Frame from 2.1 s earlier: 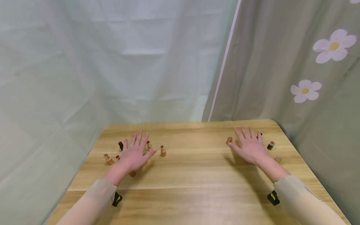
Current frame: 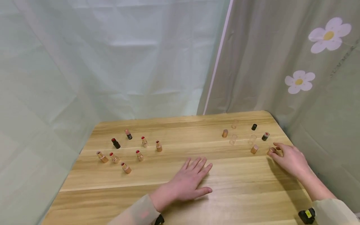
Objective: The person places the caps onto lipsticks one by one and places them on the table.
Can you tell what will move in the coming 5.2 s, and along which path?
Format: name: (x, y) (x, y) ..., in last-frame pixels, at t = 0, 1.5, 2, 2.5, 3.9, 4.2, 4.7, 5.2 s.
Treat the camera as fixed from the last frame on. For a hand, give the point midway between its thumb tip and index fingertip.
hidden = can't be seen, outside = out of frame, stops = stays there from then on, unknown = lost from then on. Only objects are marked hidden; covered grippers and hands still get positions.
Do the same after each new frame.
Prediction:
rose-gold lipstick cap: (271, 151) (268, 144) (249, 141) (230, 141) (222, 143) stops
rose-gold lipstick: (126, 168) (126, 168) (126, 168) (126, 168) (125, 167) (126, 167) (132, 167) (153, 158)
left hand: (206, 177) (208, 177) (196, 169) (185, 164) (120, 169) (121, 170) (128, 171) (148, 162)
right hand: (266, 148) (263, 143) (246, 140) (225, 141) (217, 142) stops

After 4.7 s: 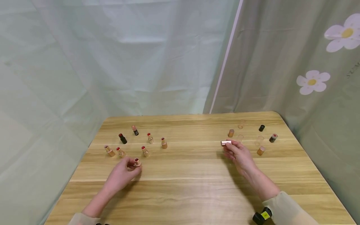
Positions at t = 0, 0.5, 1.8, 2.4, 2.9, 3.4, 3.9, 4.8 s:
rose-gold lipstick cap: (226, 143) (226, 142) (214, 145) (209, 146) (206, 148) (205, 150) (206, 144) (218, 125)
rose-gold lipstick: (137, 163) (157, 155) (193, 149) (195, 149) (195, 150) (195, 151) (198, 149) (215, 132)
left hand: (133, 167) (152, 159) (186, 151) (189, 151) (190, 152) (191, 153) (192, 151) (192, 166)
right hand: (221, 143) (221, 142) (209, 144) (204, 146) (201, 147) (200, 148) (198, 147) (211, 128)

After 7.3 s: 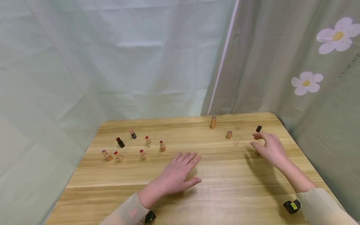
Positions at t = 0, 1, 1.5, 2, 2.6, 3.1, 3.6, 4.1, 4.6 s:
rose-gold lipstick cap: hidden (258, 151) (261, 150) (259, 150) (245, 148) (237, 150) (234, 150) (234, 150) (232, 148)
left hand: (194, 168) (217, 176) (216, 177) (209, 172) (195, 167) (186, 167) (174, 159) (133, 142) (93, 148)
right hand: (246, 138) (253, 151) (255, 152) (254, 151) (242, 149) (233, 151) (230, 152) (229, 151) (226, 149)

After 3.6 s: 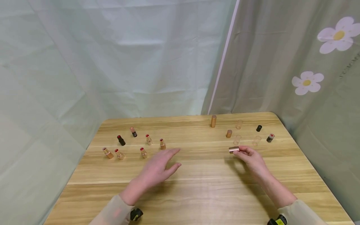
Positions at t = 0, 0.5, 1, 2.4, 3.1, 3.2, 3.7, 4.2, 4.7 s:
rose-gold lipstick cap: (234, 149) (233, 149) (232, 147) (230, 150) (230, 149) (230, 149) (229, 150) (228, 149) (221, 148)
rose-gold lipstick: (108, 153) (108, 153) (108, 153) (108, 153) (102, 146) (102, 144) (123, 139) (159, 146) (179, 151)
left hand: (174, 157) (133, 140) (94, 146) (103, 155) (96, 149) (96, 147) (118, 143) (152, 148) (169, 153)
right hand: (230, 151) (229, 150) (226, 148) (225, 150) (225, 150) (225, 150) (224, 150) (223, 149) (217, 149)

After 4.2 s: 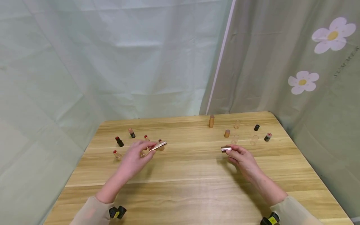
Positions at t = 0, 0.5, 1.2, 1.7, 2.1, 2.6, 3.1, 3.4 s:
rose-gold lipstick cap: (226, 149) (219, 148) (205, 152) (200, 153) (200, 151) (199, 146) (201, 129) (201, 123)
rose-gold lipstick: (157, 147) (177, 151) (190, 153) (191, 154) (191, 153) (193, 153) (199, 135) (200, 130)
left hand: (150, 148) (168, 153) (182, 155) (185, 155) (185, 155) (187, 156) (188, 164) (185, 167)
right hand: (221, 149) (215, 149) (201, 151) (196, 153) (196, 151) (192, 147) (194, 131) (195, 126)

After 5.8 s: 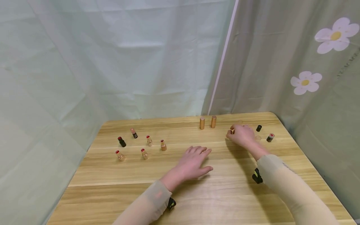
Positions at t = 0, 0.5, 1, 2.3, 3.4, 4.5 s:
rose-gold lipstick cap: (229, 133) (229, 131) (229, 131) (217, 142) (221, 152) (222, 153)
rose-gold lipstick: (163, 146) (163, 146) (163, 146) (163, 146) (163, 146) (174, 151)
right hand: (224, 133) (222, 133) (223, 134) (212, 141) (216, 152) (217, 154)

